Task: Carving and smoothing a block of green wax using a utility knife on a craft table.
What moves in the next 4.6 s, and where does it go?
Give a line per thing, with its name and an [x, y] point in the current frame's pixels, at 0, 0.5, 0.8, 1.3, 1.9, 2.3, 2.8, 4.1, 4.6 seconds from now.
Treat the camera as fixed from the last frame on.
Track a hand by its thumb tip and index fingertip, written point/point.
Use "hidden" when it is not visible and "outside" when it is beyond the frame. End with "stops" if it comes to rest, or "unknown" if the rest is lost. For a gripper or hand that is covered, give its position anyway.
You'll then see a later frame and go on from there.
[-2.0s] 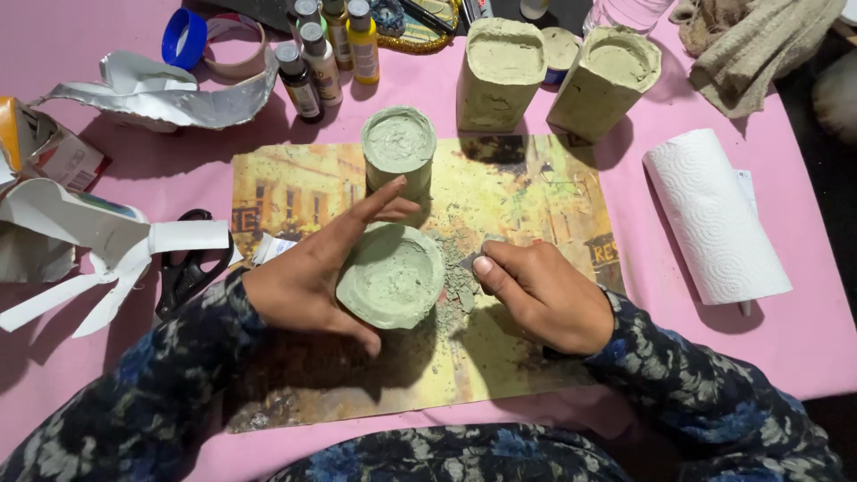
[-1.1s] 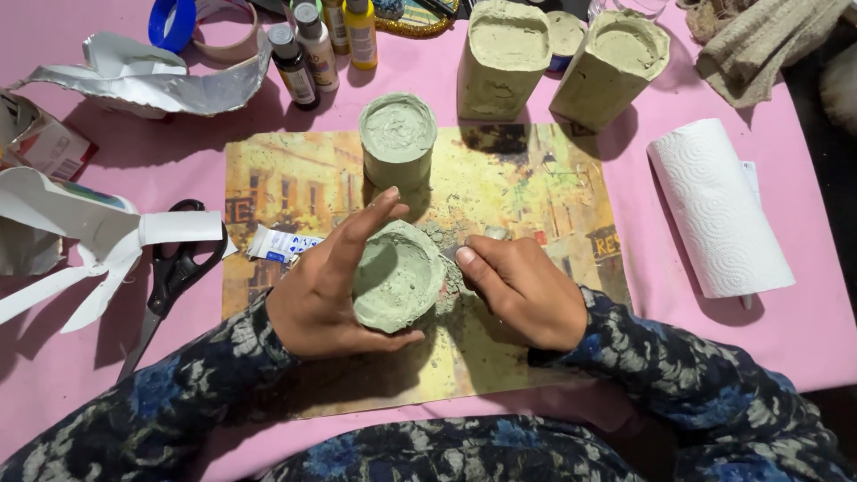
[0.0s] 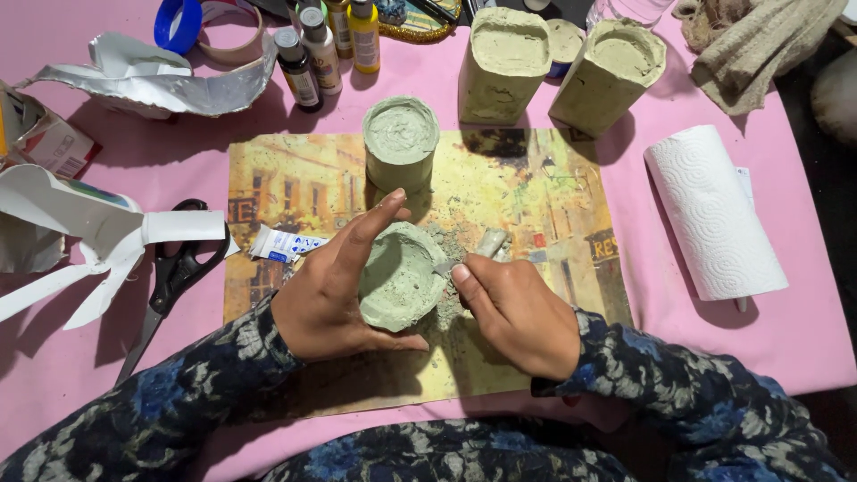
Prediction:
red-handled utility knife: [449, 268] [453, 265] [448, 271] [448, 271] [452, 266] [450, 269] [454, 277] [452, 278] [455, 285]
left hand: [421, 353]/[396, 196] [425, 350]/[393, 196] [426, 346]/[392, 195] [431, 348]/[392, 199] [434, 346]/[389, 194] [435, 341]/[387, 193] [436, 340]/[385, 193] [443, 340]/[384, 191] [444, 342]/[385, 191]
right hand: [456, 270]/[472, 292] [460, 266]/[479, 290] [454, 272]/[471, 294] [455, 276]/[477, 299] [458, 268]/[475, 290] [455, 272]/[473, 291] [457, 280]/[482, 302] [455, 281]/[479, 304] [459, 288]/[479, 309]

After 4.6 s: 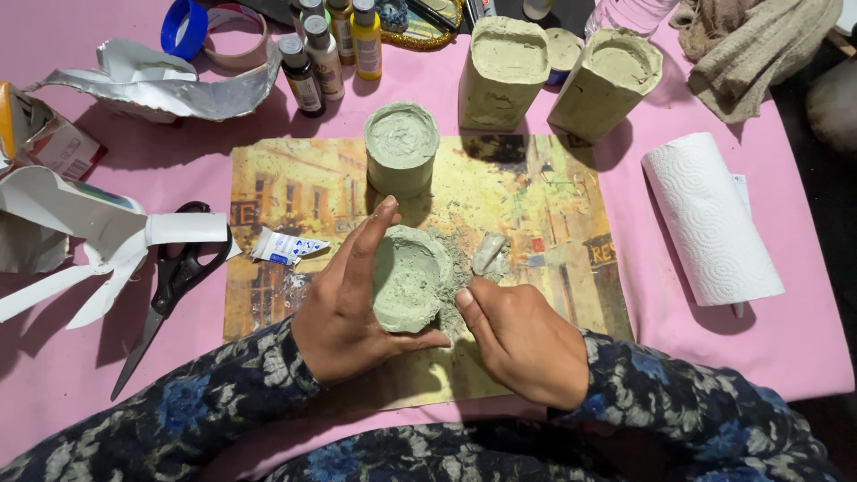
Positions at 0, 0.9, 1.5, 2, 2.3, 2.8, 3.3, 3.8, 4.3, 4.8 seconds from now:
red-handled utility knife: [455, 292] [450, 286] [446, 293] [458, 259] [451, 275] [453, 277] [447, 292] [445, 287] [441, 291] [441, 294]
right hand: [459, 295]/[479, 316] [454, 288]/[474, 307] [449, 297]/[468, 314] [464, 263]/[482, 283] [455, 276]/[472, 296] [459, 279]/[478, 298] [452, 295]/[470, 314] [451, 291]/[468, 306] [447, 296]/[465, 313] [445, 295]/[466, 314]

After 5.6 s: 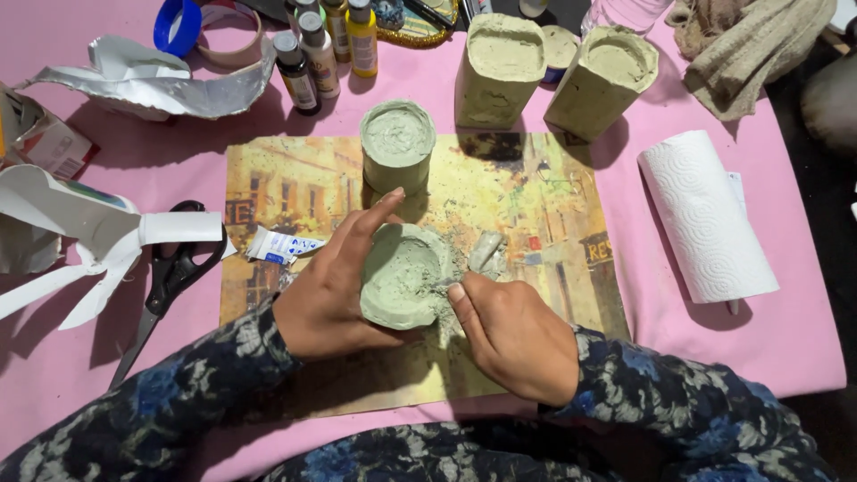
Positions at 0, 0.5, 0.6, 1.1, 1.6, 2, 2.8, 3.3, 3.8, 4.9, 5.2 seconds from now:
red-handled utility knife: [446, 287] [447, 286] [449, 288] [453, 290] [451, 292] [450, 300] [450, 283] [456, 284] [446, 296] [443, 305] [445, 305]
right hand: [450, 290]/[472, 310] [451, 290]/[475, 310] [452, 293]/[476, 313] [458, 295]/[481, 317] [452, 297]/[476, 319] [453, 300]/[475, 320] [456, 283]/[475, 307] [464, 286]/[485, 308] [453, 299]/[472, 317] [449, 310]/[464, 321] [453, 309]/[470, 321]

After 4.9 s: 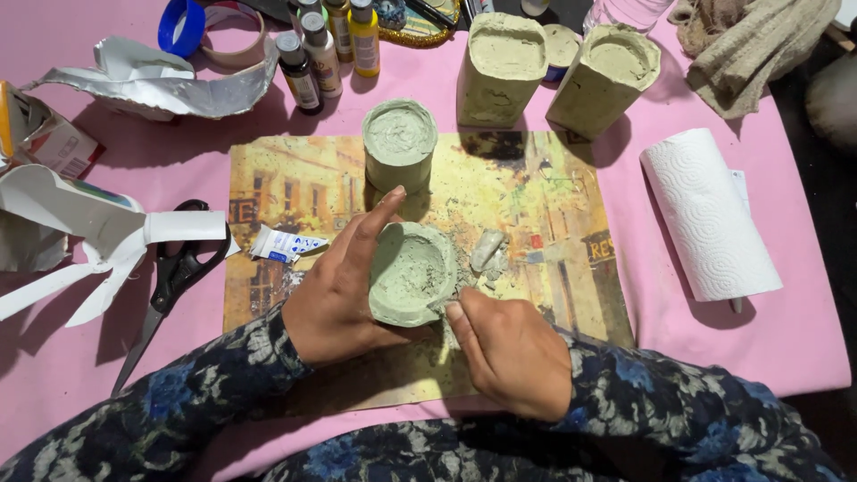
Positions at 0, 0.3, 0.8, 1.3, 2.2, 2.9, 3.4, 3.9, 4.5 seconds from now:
wide round green wax block: [411, 274] [410, 276] [412, 278] [412, 277] [404, 282] [398, 286] [403, 285] stops
red-handled utility knife: [443, 304] [445, 304] [455, 272] [450, 312] [453, 278] [448, 241] [437, 240] stops
left hand: [422, 344]/[399, 192] [423, 345]/[400, 192] [422, 346]/[402, 195] [421, 349]/[400, 195] [382, 351]/[408, 184] [393, 363]/[406, 192] [420, 346]/[396, 196] stops
right hand: [449, 308]/[464, 320] [453, 307]/[470, 319] [461, 279]/[486, 292] [456, 318]/[484, 324] [457, 285]/[485, 287] [456, 248]/[480, 262] [444, 245]/[470, 257] stops

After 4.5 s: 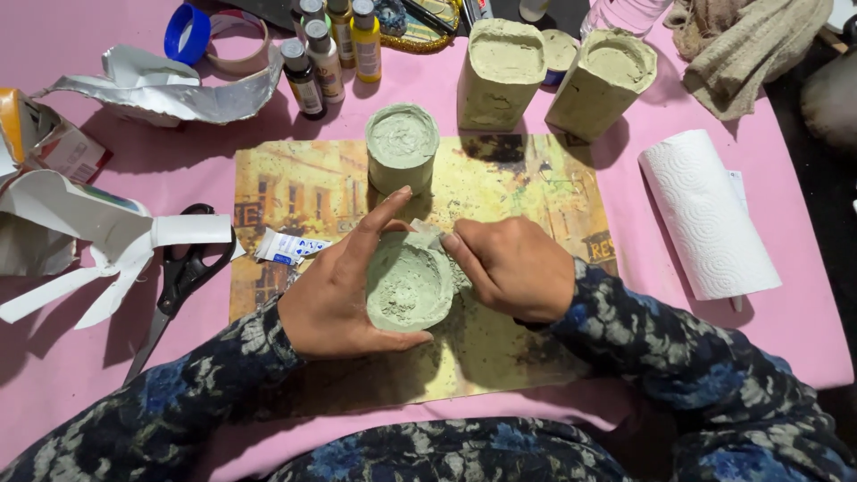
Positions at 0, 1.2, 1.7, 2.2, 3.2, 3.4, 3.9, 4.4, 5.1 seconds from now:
red-handled utility knife: [439, 240] [444, 239] [455, 261] [453, 286] [451, 278] [453, 287] [456, 281] [451, 295] [454, 283]
left hand: [424, 340]/[403, 195] [426, 341]/[405, 193] [427, 341]/[405, 190] [426, 342]/[408, 193] [427, 341]/[407, 194] [429, 339]/[406, 191] [440, 333]/[400, 187] stops
right hand: [448, 243]/[468, 253] [452, 241]/[472, 255] [463, 269]/[485, 286] [460, 291]/[483, 304] [459, 282]/[483, 301] [459, 291]/[481, 309] [460, 285]/[483, 307] [456, 300]/[479, 320] [459, 286]/[478, 307]

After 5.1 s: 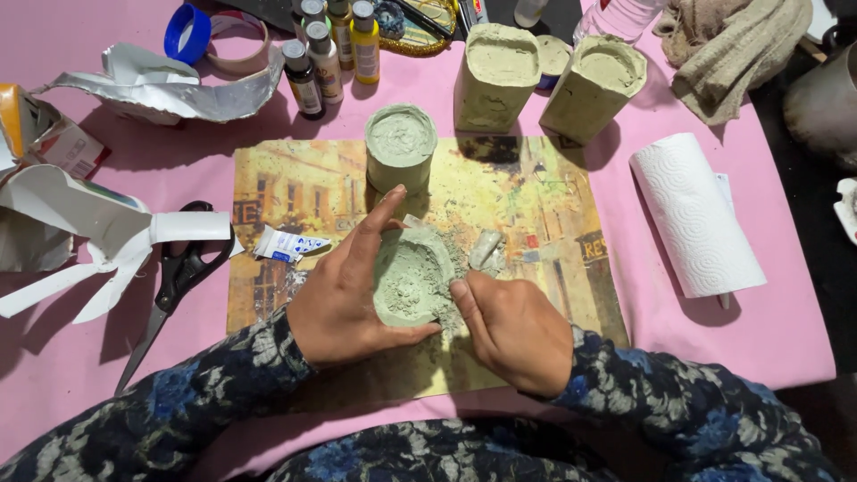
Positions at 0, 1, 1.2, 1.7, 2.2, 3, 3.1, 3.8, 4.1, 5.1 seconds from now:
red-handled utility knife: [449, 284] [463, 267] [479, 246] [473, 240] [432, 234] [445, 249] [448, 249] [451, 270] [452, 275] [462, 277]
left hand: [435, 336]/[398, 187] [434, 353]/[404, 197] [417, 321]/[445, 266] [451, 367]/[467, 324] [439, 346]/[404, 204] [424, 347]/[404, 192] [427, 331]/[402, 195] [437, 323]/[392, 197] [441, 321]/[391, 195] [434, 331]/[345, 207]
right hand: [453, 286]/[472, 307] [462, 277]/[488, 299] [484, 241]/[500, 273] [479, 234]/[497, 267] [441, 231]/[461, 247] [452, 247]/[473, 266] [453, 246]/[471, 265] [457, 270]/[479, 292] [458, 276]/[480, 298] [468, 275]/[490, 295]

